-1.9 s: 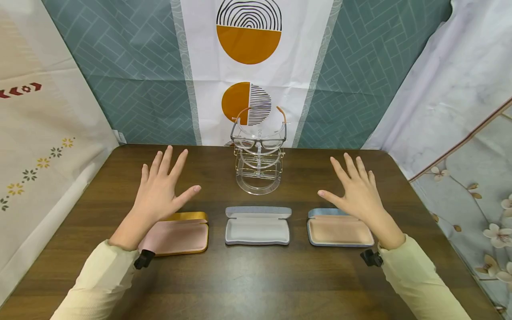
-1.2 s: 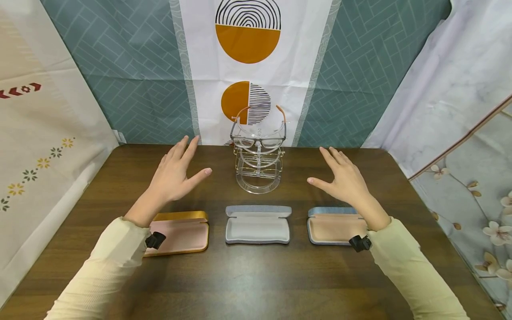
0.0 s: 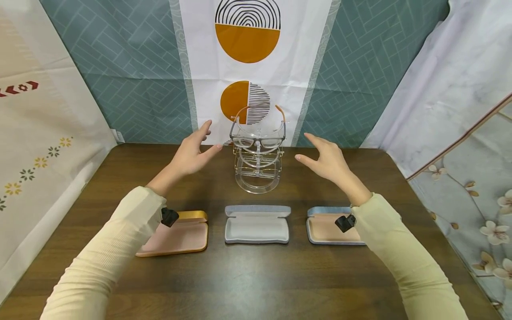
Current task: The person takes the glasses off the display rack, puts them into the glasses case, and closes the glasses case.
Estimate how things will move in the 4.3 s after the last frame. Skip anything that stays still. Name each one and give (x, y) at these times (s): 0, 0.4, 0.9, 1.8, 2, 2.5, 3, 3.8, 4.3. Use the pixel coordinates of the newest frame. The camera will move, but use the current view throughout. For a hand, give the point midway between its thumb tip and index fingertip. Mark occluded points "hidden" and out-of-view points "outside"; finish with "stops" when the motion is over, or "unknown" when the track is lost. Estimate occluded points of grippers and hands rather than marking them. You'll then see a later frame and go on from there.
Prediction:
left hand: (213, 133) (218, 133) (217, 131) (226, 129) (228, 129) (230, 130) (230, 129) (228, 133) (227, 140)
right hand: (299, 145) (296, 141) (291, 137) (285, 132) (283, 130) (282, 130) (284, 129) (286, 133) (287, 138)

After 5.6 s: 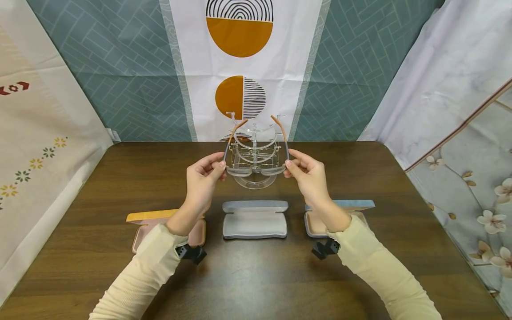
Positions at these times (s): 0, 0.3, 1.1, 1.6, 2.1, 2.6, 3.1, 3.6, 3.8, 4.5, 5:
gray-framed glasses with orange temples: (255, 169) (256, 174) (255, 184) (255, 189) (256, 194) (255, 199) (255, 203) stops
left hand: (223, 159) (223, 164) (221, 173) (222, 178) (222, 183) (221, 189) (222, 192) (221, 194) stops
right hand: (286, 156) (285, 160) (284, 170) (284, 175) (284, 180) (283, 185) (283, 190) stops

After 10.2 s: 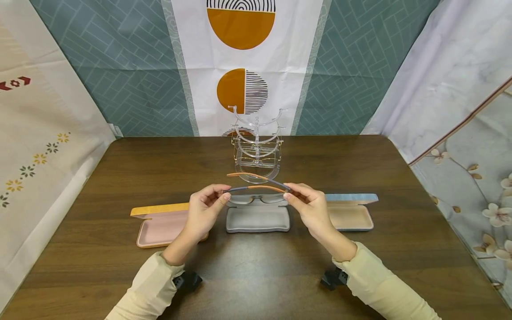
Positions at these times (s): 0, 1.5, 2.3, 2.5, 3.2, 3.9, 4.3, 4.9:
gray-framed glasses with orange temples: (257, 195) (258, 196) (259, 197) (259, 197) (259, 197) (251, 199) (243, 203) (228, 206)
left hand: (228, 192) (227, 190) (228, 193) (231, 199) (232, 201) (223, 204) (215, 208) (199, 212)
right hand: (283, 191) (282, 194) (283, 192) (284, 192) (282, 193) (275, 201) (266, 206) (252, 207)

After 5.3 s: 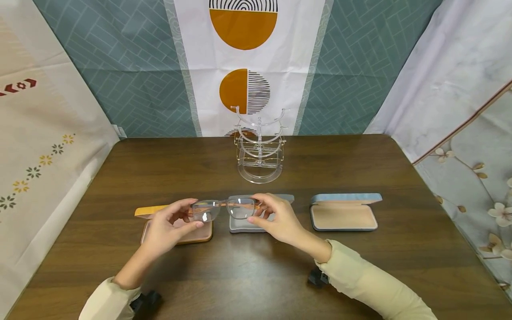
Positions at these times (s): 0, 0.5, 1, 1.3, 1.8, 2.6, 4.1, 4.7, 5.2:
gray-framed glasses with orange temples: (223, 207) (216, 212) (210, 217) (206, 218) (199, 220) (190, 223) (176, 226) (177, 227) (178, 231)
left hand: (196, 215) (188, 219) (182, 223) (179, 224) (173, 227) (164, 229) (150, 234) stops
right hand: (247, 209) (239, 214) (234, 217) (230, 218) (224, 221) (213, 224) (199, 229) stops

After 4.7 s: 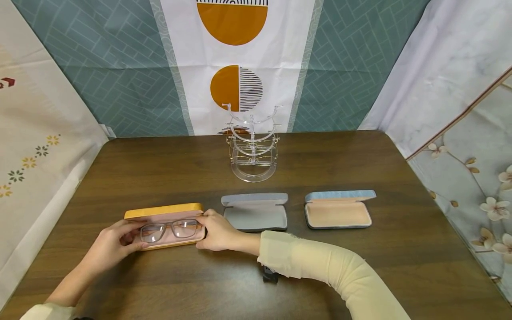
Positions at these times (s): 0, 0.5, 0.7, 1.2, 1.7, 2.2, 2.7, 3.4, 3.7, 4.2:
left hand: (143, 236) (140, 238) (136, 241) (142, 238) (152, 232) (162, 224) (174, 206) (187, 184) (191, 172) (197, 159)
right hand: (191, 233) (194, 231) (197, 232) (203, 225) (207, 220) (215, 214) (227, 201) (244, 176) (250, 168) (257, 157)

